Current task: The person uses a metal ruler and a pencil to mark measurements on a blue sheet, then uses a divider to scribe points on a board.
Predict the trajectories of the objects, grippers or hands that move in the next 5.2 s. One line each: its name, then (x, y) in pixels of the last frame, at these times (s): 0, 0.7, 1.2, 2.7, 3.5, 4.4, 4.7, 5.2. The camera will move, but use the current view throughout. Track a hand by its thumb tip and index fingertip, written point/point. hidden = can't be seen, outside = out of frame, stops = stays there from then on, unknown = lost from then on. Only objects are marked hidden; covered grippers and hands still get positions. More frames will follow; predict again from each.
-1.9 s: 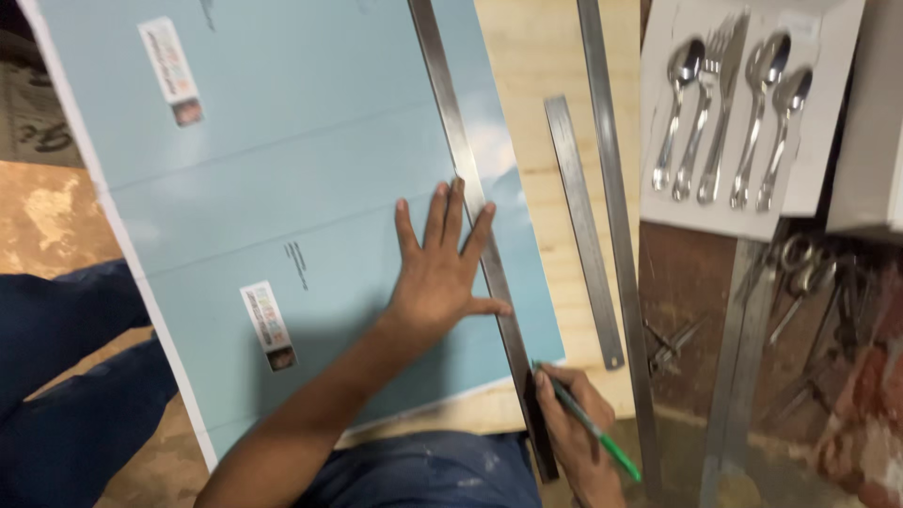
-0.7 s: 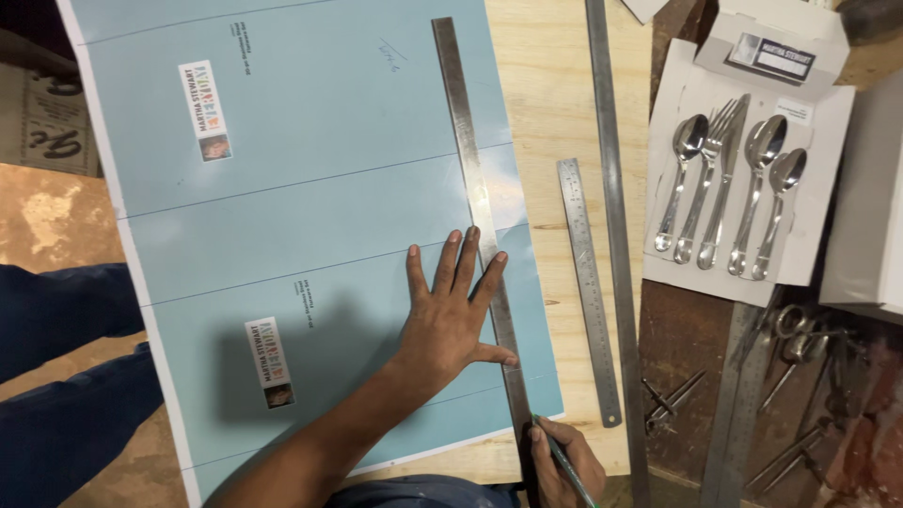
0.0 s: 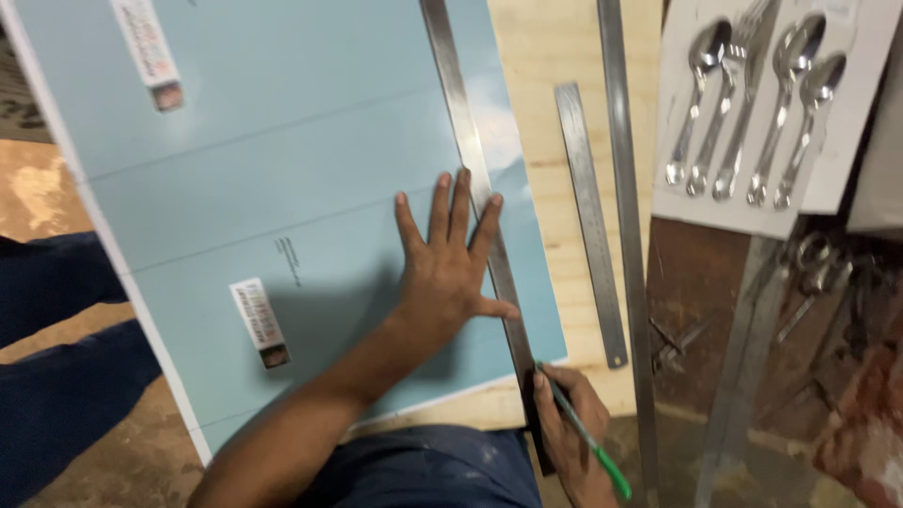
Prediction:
medium-length metal ruler: (484, 212) (484, 219) (484, 217) (490, 215) (495, 228) (497, 213) stops
green pen: (581, 429) (581, 435) (572, 425) (598, 317) (578, 239) (601, 155) (567, 161) (553, 159)
right hand: (540, 380)/(547, 373) (541, 390)/(548, 378) (540, 383)/(545, 378) (551, 300)/(554, 287) (540, 228)/(543, 207) (562, 136)/(561, 130) (528, 151)/(531, 144) (512, 148)/(514, 138)

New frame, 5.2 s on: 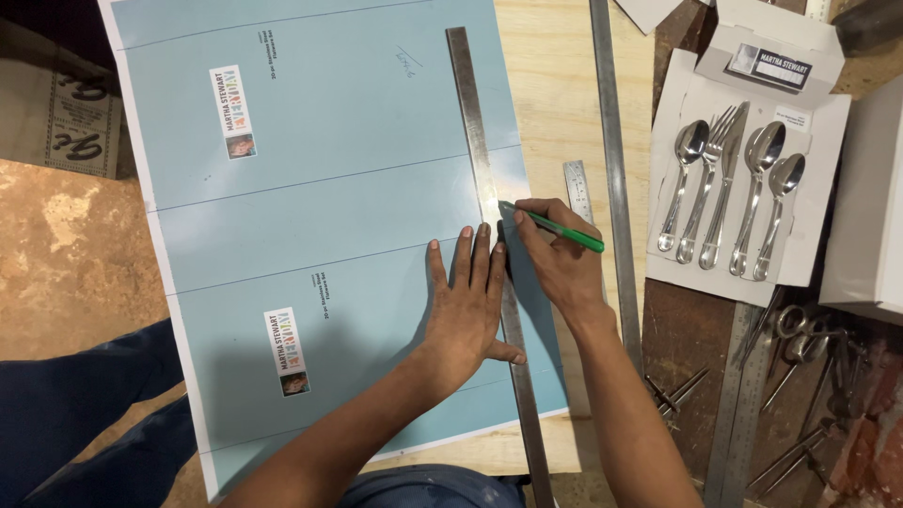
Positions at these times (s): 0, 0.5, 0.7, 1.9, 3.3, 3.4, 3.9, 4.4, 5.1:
blue printed sheet: (343, 214) (343, 214) (343, 214) (343, 214) (399, 198) stops
medium-length metal ruler: (498, 265) (499, 254) (500, 253) (494, 269) (405, 274) (403, 269) (410, 272) stops
green pen: (553, 227) (575, 359) (588, 444) (604, 418) (559, 469) (567, 468) (555, 457) (555, 457) (544, 467)
left hand: (523, 364)/(495, 247) (517, 356)/(494, 240) (518, 361)/(494, 241) (510, 372)/(486, 252) (454, 369)/(394, 282) (455, 367)/(394, 272) stops
right hand: (517, 214)/(520, 206) (543, 348)/(543, 331) (555, 423)/(555, 405) (566, 408)/(563, 387) (541, 436)/(539, 392) (526, 421)/(523, 402) (503, 420)/(509, 411) (502, 420)/(509, 410) (505, 430)/(510, 421)

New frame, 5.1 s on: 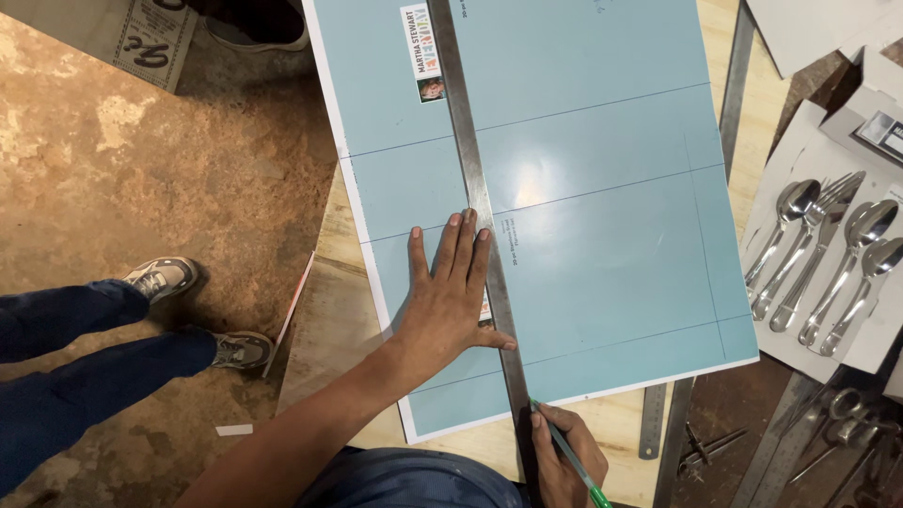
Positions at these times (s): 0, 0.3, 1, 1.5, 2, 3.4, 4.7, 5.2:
medium-length metal ruler: (487, 247) (485, 246) (489, 248) (471, 238) (467, 236) (486, 239) stops
green pen: (571, 459) (571, 458) (572, 460) (548, 454) (541, 450) (579, 465) stops
right hand: (539, 416)/(543, 409) (537, 415)/(543, 410) (539, 414)/(544, 410) (521, 411)/(526, 407) (519, 406)/(523, 407) (542, 414)/(547, 403) stops

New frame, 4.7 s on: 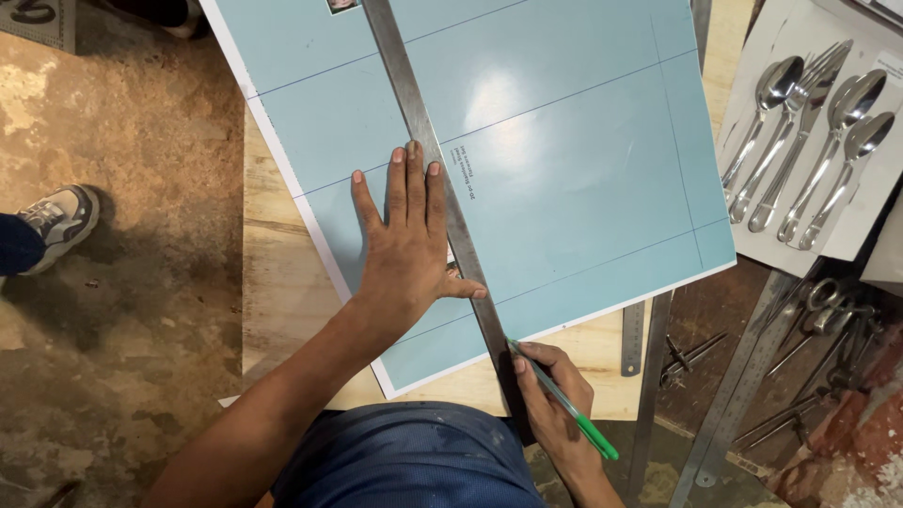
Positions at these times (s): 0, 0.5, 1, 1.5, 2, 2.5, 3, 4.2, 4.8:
blue printed sheet: (483, 78) (483, 78) (483, 78) (483, 78) (483, 78) (483, 78) (483, 78) (483, 78) (463, 80)
medium-length metal ruler: (443, 190) (444, 188) (442, 190) (441, 192) (442, 192) (442, 192) (444, 182) (444, 190) (575, 251)
green pen: (563, 401) (560, 402) (556, 394) (574, 372) (513, 171) (503, 181) (556, 328) (518, 169) (578, 313)
left hand: (487, 300)/(428, 168) (485, 299)/(428, 171) (485, 305)/(425, 176) (486, 298)/(430, 172) (487, 296)/(431, 170) (485, 300)/(430, 169) (485, 298)/(432, 165) (487, 299)/(433, 172) (389, 241)/(385, 82)
right hand: (521, 362)/(524, 348) (518, 359)/(525, 346) (519, 357)/(525, 345) (525, 343)/(530, 342) (463, 162)/(468, 152) (457, 170)/(461, 154) (514, 321)/(518, 300) (470, 169)/(473, 152) (554, 405)/(566, 391)

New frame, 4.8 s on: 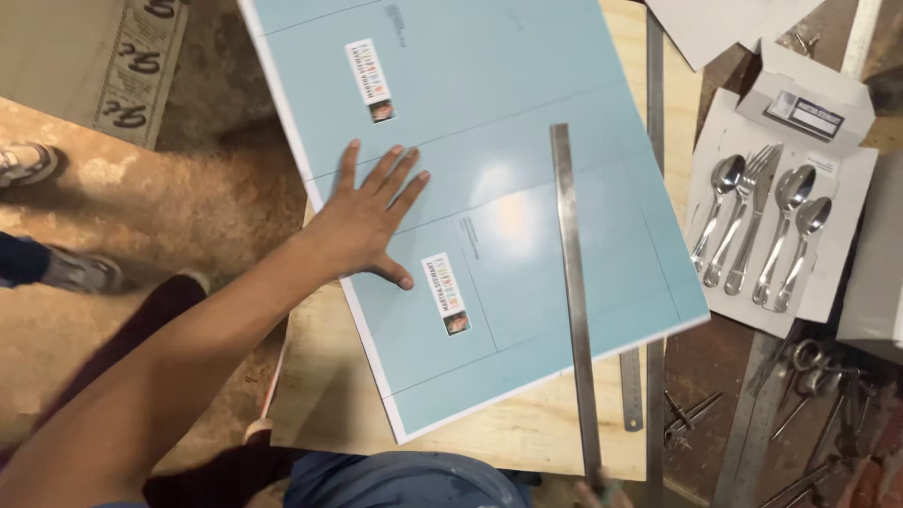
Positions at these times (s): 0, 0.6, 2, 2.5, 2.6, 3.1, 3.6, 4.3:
blue printed sheet: (480, 162) (415, 201) (420, 168) stops
medium-length metal ruler: (577, 317) (666, 214) (476, 237) (477, 238) (476, 238) (478, 240) stops
green pen: (579, 363) (629, 477) (573, 446) (570, 437) (569, 437) (568, 439) (562, 442) (560, 442)
left hand: (412, 290)/(419, 166) (467, 280)/(431, 188) (501, 325)/(474, 219) (501, 327)/(472, 219) stops
right hand: (563, 475)/(574, 457) (608, 450)/(626, 435) (538, 402)/(542, 387) (525, 391)/(530, 382) (524, 392)/(529, 383) (524, 392)/(530, 384) (525, 399)/(530, 393) (525, 401)/(531, 395)

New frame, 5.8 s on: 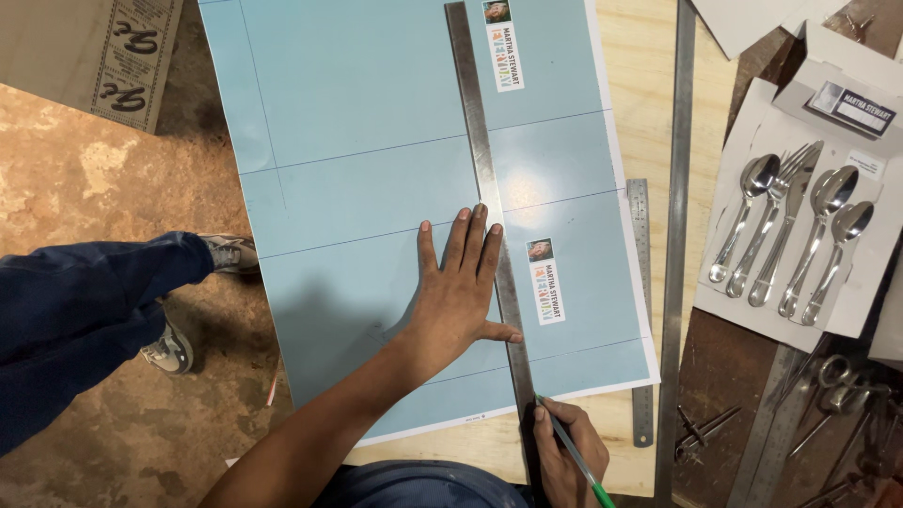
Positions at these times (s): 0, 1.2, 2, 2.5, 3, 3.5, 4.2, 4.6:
green pen: (577, 457) (592, 463) (577, 455) (578, 454) (576, 443) (580, 442) (587, 444) (605, 437)
right hand: (540, 411)/(547, 406) (547, 418)/(553, 406) (546, 414)/(551, 406) (547, 414)/(548, 412) (550, 411)/(551, 409) (554, 409)/(552, 409) stops

